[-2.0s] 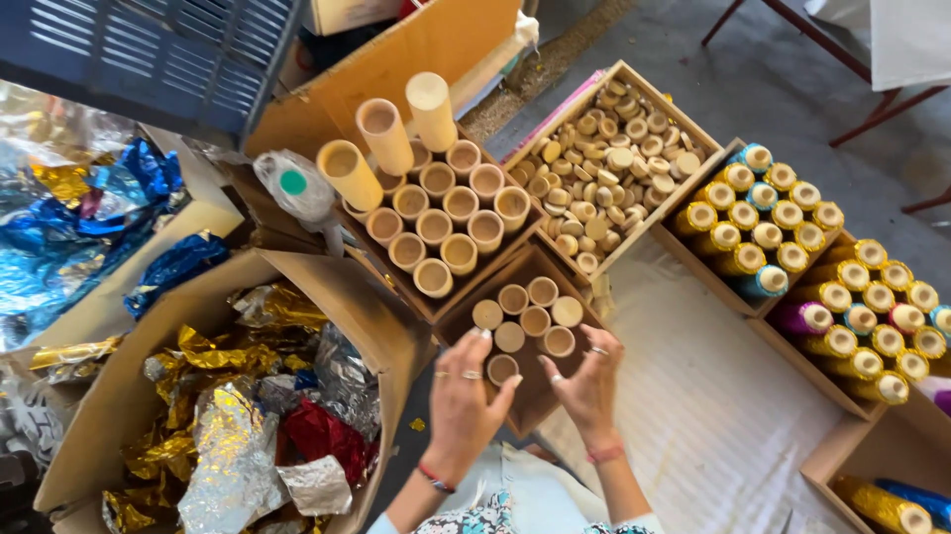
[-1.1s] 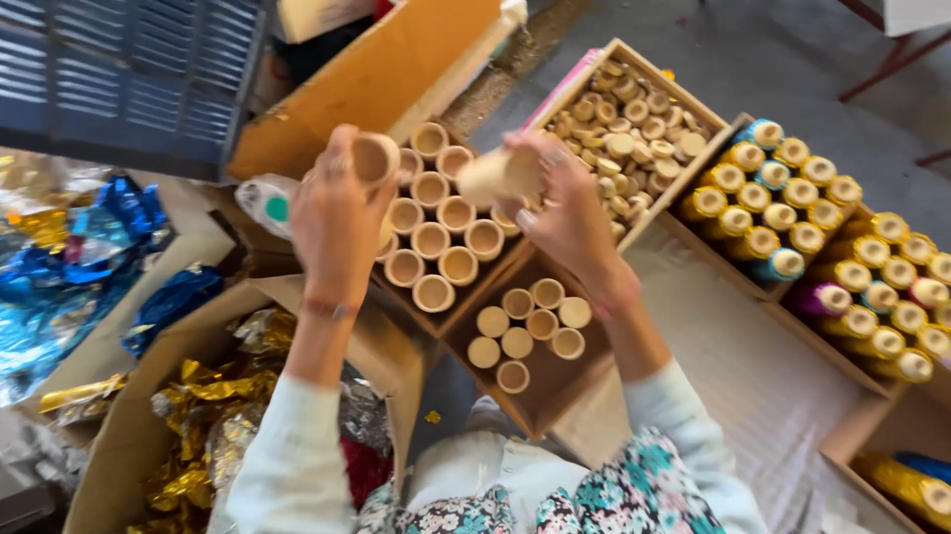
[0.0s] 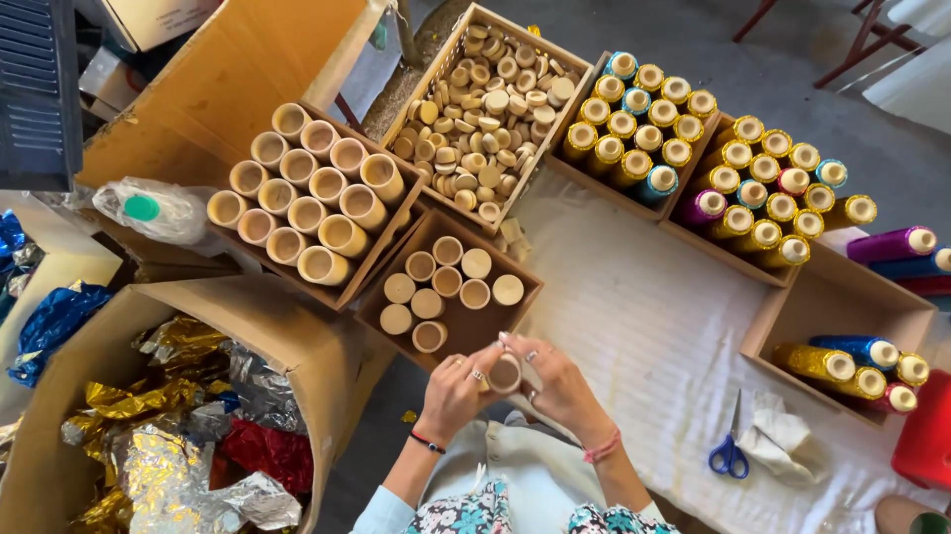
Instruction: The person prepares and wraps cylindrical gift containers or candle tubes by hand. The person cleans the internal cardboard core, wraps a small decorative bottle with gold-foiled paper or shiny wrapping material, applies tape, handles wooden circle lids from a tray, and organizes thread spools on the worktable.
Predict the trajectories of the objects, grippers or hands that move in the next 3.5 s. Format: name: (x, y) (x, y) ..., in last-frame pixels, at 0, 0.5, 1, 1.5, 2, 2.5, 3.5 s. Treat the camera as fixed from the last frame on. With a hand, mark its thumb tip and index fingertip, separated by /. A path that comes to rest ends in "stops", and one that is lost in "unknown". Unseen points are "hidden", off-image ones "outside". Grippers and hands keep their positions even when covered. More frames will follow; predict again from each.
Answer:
pale yellow wooden tube: hidden (422, 384) (526, 373) (681, 360) (657, 352) stops
tan wooden tube with pinkish rim: (504, 372) (451, 346) (447, 337) stops
left hand: (511, 385)/(498, 345) (458, 405)/(425, 357) (557, 364)/(555, 334) (507, 185)/(500, 173) (483, 150)/(491, 135) (474, 143)/(479, 140) (472, 154)/(474, 136)
right hand: (514, 378)/(502, 334) (458, 362)/(457, 325) (523, 415)/(535, 358) (671, 361)/(712, 341) (653, 345)/(686, 328) (652, 350)/(692, 328) (688, 418)/(745, 408)

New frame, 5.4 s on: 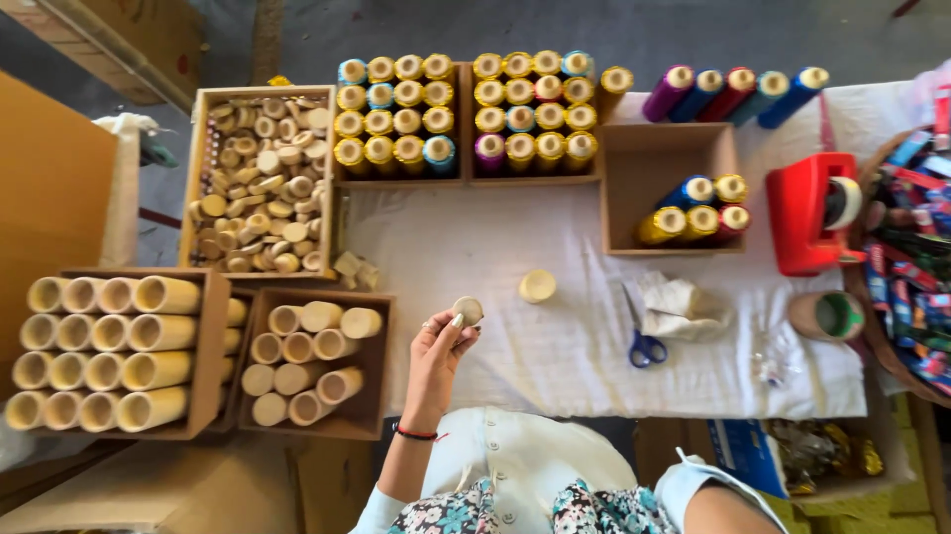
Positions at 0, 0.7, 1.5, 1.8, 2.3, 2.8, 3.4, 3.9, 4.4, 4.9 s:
small round wooden lid: (468, 311) (534, 360) (549, 357) (563, 347) hidden hidden hidden hidden hidden hidden
white wiping cloth: (682, 309) (682, 309) (687, 317) (601, 320) (569, 328) (565, 315) (577, 302) (560, 302) (578, 280) (562, 296)
left hand: (456, 320)/(463, 313) (524, 373)/(526, 349) (538, 359)/(562, 341) (550, 350)/(572, 335) (554, 335)/(572, 329) (555, 299)/(576, 301) (555, 315)/(561, 311) (548, 314)/(563, 303) (557, 318)/(564, 305) (544, 316)/(562, 300)

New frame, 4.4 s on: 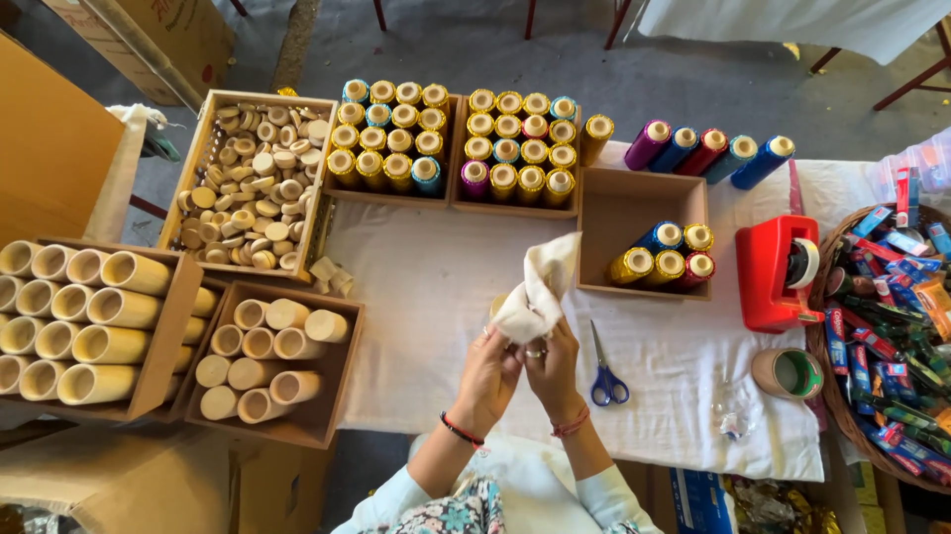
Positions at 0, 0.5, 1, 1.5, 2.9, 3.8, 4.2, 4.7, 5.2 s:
pale yellow wooden tube: (498, 306) hidden hidden hidden (525, 323) (518, 325) (514, 326) (526, 348) (526, 343)
white wiping cloth: (536, 294) (520, 308) (533, 315) (532, 326) (525, 284) (543, 298) (536, 309) (515, 364) (513, 356)
left hand: (506, 322)/(515, 310) (491, 316)/(511, 304) (509, 313)/(520, 296) (518, 319)/(517, 293) (529, 349)/(514, 314) (474, 301)/(504, 308) (474, 309)/(483, 309) (501, 308)/(492, 320) (508, 313)/(495, 324)
right hand: (529, 341)/(527, 302) (505, 345)/(502, 315) (520, 342)/(528, 315) (522, 339)/(535, 320) (539, 301)/(546, 286) (486, 343)/(476, 306) (520, 338)/(527, 302) (507, 346)/(525, 330) (488, 368)/(508, 329)

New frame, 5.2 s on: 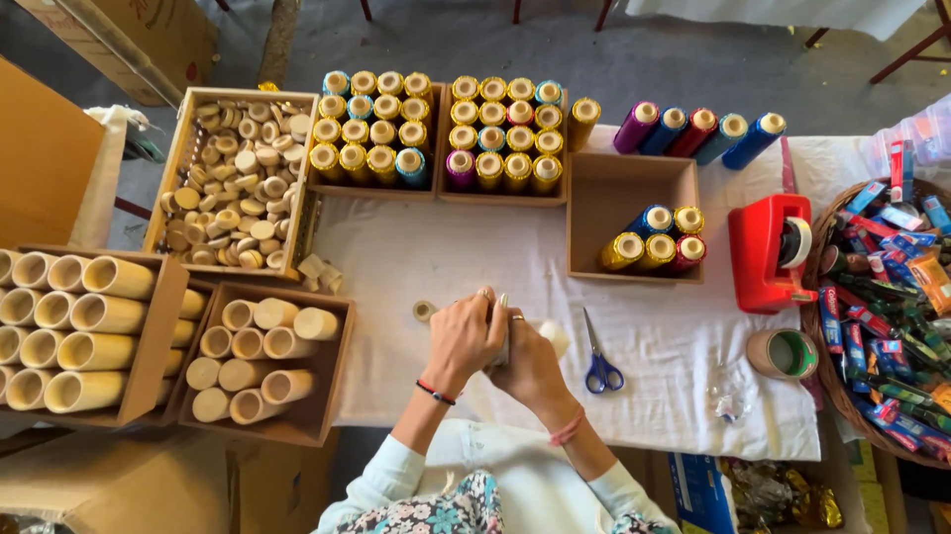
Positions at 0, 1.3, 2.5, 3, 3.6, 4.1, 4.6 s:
pale yellow wooden tube: (517, 332) (500, 315) (536, 330) (538, 330) (523, 328) (507, 301) (529, 309)
white wiping cloth: (501, 346) (530, 356) (562, 315) (567, 318) (560, 307) (542, 265) (544, 291)
left hand: (497, 303)/(485, 314) (529, 337)/(507, 312) (536, 361)/(521, 318) (540, 362)/(522, 325) (509, 342)/(530, 349) (494, 327)/(494, 292) (515, 335)/(502, 293)
right hand: (480, 359)/(499, 319) (531, 316)/(525, 317) (556, 303)/(575, 291) (561, 297)/(579, 290) (588, 280)/(579, 278) (516, 310)/(516, 264) (540, 275)/(540, 264)

